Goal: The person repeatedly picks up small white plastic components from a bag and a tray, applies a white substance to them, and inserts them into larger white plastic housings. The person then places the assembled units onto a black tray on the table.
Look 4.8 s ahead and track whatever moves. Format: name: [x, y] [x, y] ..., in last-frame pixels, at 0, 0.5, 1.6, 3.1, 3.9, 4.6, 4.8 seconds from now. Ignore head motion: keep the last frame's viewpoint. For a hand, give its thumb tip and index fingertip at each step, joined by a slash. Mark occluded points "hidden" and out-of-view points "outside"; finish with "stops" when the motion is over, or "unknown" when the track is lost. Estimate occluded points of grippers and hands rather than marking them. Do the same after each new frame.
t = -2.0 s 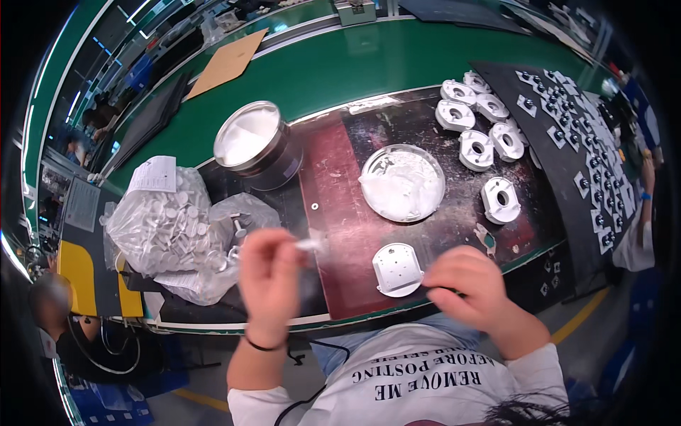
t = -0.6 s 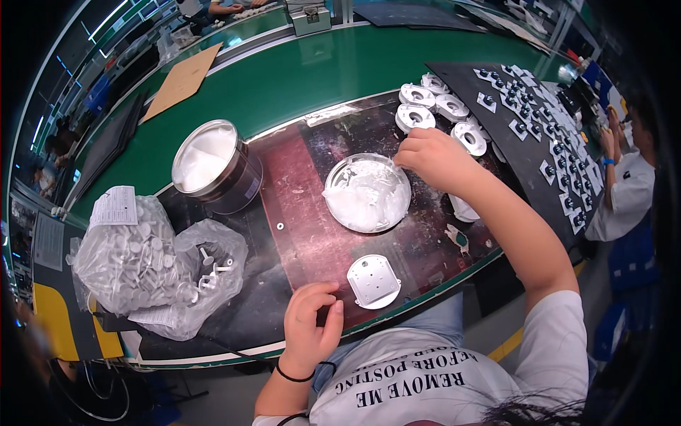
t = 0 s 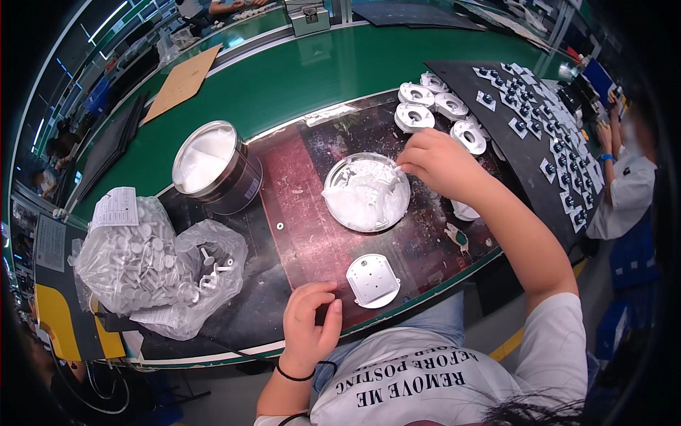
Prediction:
white flat-headed plastic pin: [398, 168] [405, 165] [403, 156] [364, 254] [367, 255] [366, 256] [363, 260]
right hand: [406, 169]/[404, 163] [415, 171]/[412, 165] [417, 160]/[410, 153] [370, 263]/[365, 248] [373, 261]/[368, 250] stops

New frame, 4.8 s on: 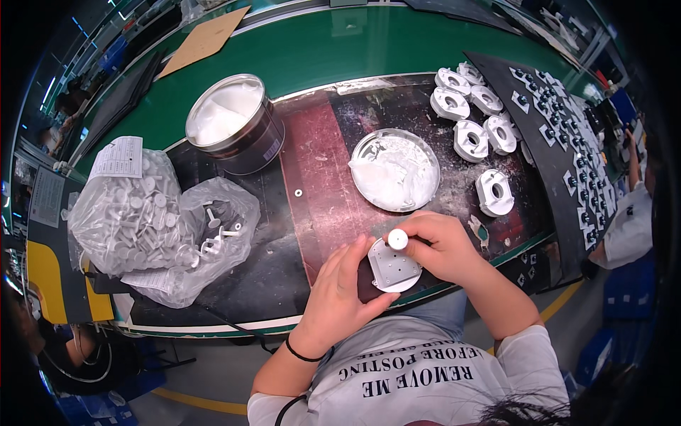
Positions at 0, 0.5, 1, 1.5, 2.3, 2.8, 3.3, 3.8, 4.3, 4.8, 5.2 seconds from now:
white plastic housing with plate: hidden hidden hidden [394, 262] [326, 61] [425, 25] stops
white flat-headed plastic pin: [397, 240] [398, 239] [394, 242] [389, 241] [316, 51] [410, 10] [410, 10] [410, 10] hidden hidden hidden
white plastic ring housing: [494, 193] [494, 193] [494, 193] [494, 193] [494, 193] [492, 195] [415, 266] [407, 275] [414, 272] stops
square plate with black lens: [569, 181] [569, 181] [569, 181] [569, 181] [569, 181] [569, 181] [569, 181] [569, 181] [570, 181] [435, 273] [421, 268]
right hand: [397, 248]/[390, 235] [400, 246]/[392, 234] [401, 246]/[393, 233] [464, 265]/[458, 248] [467, 271]/[467, 264] [471, 227]/[488, 199] [398, 304]/[401, 271] [565, 200]/[578, 186] [563, 195]/[573, 182] [447, 309]/[443, 257] [426, 283]/[437, 247]

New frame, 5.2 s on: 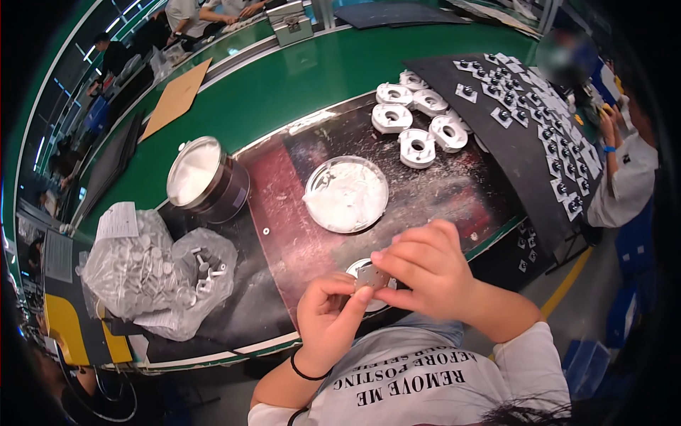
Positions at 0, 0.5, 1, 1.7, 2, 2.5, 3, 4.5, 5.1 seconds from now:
white flat-headed plastic pin: hidden hidden hidden hidden hidden hidden hidden [384, 218] [387, 197]
left hand: [364, 295]/[352, 287] [387, 312]/[345, 259] unknown
right hand: [382, 292]/[375, 258] [395, 297]/[372, 272] [390, 299]/[373, 281] [389, 297]/[375, 282] [391, 298]/[377, 283] [435, 279]/[431, 254] [440, 264]/[437, 254] [398, 222]/[390, 212] [396, 201]/[395, 195]

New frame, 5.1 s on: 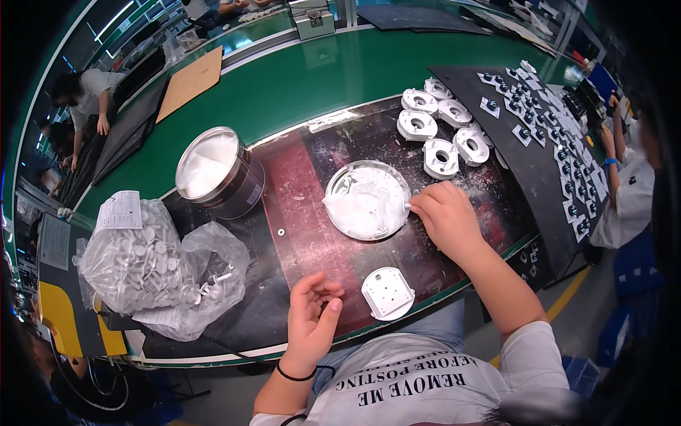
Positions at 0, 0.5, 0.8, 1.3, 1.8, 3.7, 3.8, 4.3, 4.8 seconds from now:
white plastic ring housing: [387, 294] [387, 294] [387, 294] [387, 294] [387, 294] [364, 261] [332, 152] [278, 113] [251, 124]
square plate with black lens: [387, 294] [387, 294] [387, 294] [387, 294] [388, 296] [364, 261] [332, 151] [277, 110] [250, 120]
white flat-headed plastic pin: [408, 206] [409, 208] [412, 208] [413, 236] [390, 260] hidden [317, 132] [266, 107] [239, 117]
left hand: [338, 303]/[321, 273] [337, 303]/[321, 276] [337, 304]/[324, 278] [356, 313]/[346, 287] [394, 320]/[357, 263] [371, 298]/[328, 217] [344, 181]/[297, 110] [297, 118]/[251, 101] [329, 291]/[324, 254]
right hand: [416, 210]/[415, 204] [417, 210]/[419, 208] [417, 210]/[420, 209] [422, 248]/[409, 243] [384, 274]/[375, 266] [465, 261]/[457, 248] [464, 262]/[456, 252] [460, 264]/[455, 260] [458, 278]/[455, 267]

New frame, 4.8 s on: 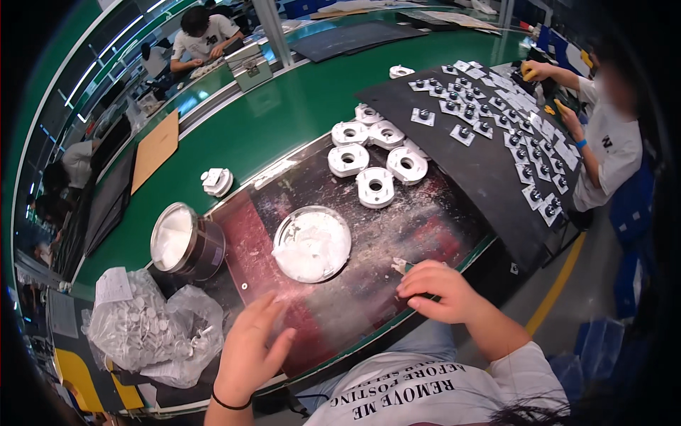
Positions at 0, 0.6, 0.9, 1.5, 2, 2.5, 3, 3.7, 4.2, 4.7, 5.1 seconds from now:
white plastic ring housing: [375, 187] [378, 189] [356, 358] [308, 348] [304, 346] [307, 335] [308, 332] [308, 332] [308, 332] [314, 334] [314, 334]
square plate with black lens: [533, 197] [533, 197] [533, 197] [533, 197] [533, 197] [533, 196] [376, 349] [332, 365] [305, 343] stops
left hand: [289, 331]/[277, 300] [299, 367]/[288, 342] [369, 389]/[336, 325] [329, 361]/[284, 333] [333, 367]/[282, 349] [323, 358]/[290, 349] [348, 374]/[344, 366] [330, 373]/[321, 370] [305, 347]/[308, 354] [333, 353]/[290, 317] [332, 353]/[292, 316]
right hand: [412, 300]/[406, 290] [389, 214]/[387, 192] [405, 355]/[382, 351] [457, 298]/[455, 274] [535, 201]/[549, 191] [527, 204]/[538, 189] [393, 353]/[381, 326] [353, 369]/[350, 356] [329, 353]/[306, 330] [330, 345]/[315, 327] [331, 345]/[318, 329]

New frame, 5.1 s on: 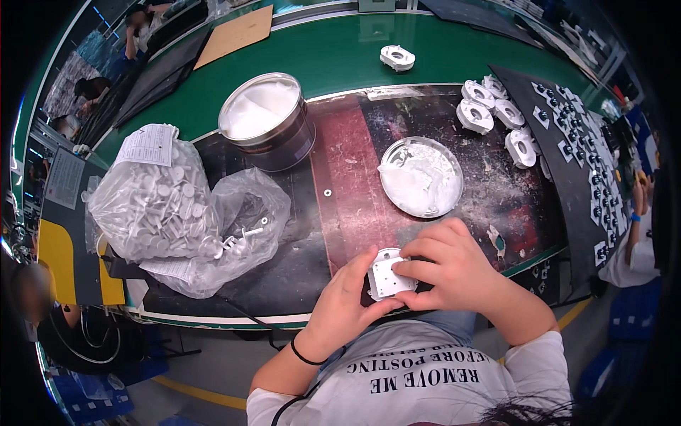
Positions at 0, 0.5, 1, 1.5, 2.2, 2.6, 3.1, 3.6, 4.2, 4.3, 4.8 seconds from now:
white flat-headed plastic pin: hidden hidden hidden hidden [336, 250] [423, 229] [486, 211] [481, 211] [477, 217] [476, 218] [487, 226]
white plastic ring housing: [397, 58] [397, 58] [397, 58] [397, 58] [397, 58] [397, 58] [271, 83] [305, 50] [300, 42] [294, 42] [280, 47]
left hand: [394, 303]/[373, 247] [396, 305]/[375, 248] [381, 301]/[353, 246] [258, 226]/[257, 213] [310, 243]/[320, 220] [424, 231]/[449, 198] [301, 82]/[283, 74] [305, 78]/[295, 73] [320, 67]/[310, 52] [314, 65]/[303, 49] [337, 51]/[331, 37]
right hand: [407, 294]/[405, 271] [406, 296]/[403, 271] [424, 291]/[430, 250] [468, 276]/[472, 254] [428, 281]/[431, 256] [441, 239]/[443, 215] [487, 221]/[489, 213] [482, 224]/[486, 214] [479, 228]/[483, 218] [479, 229]/[483, 218] [485, 234]/[483, 219]

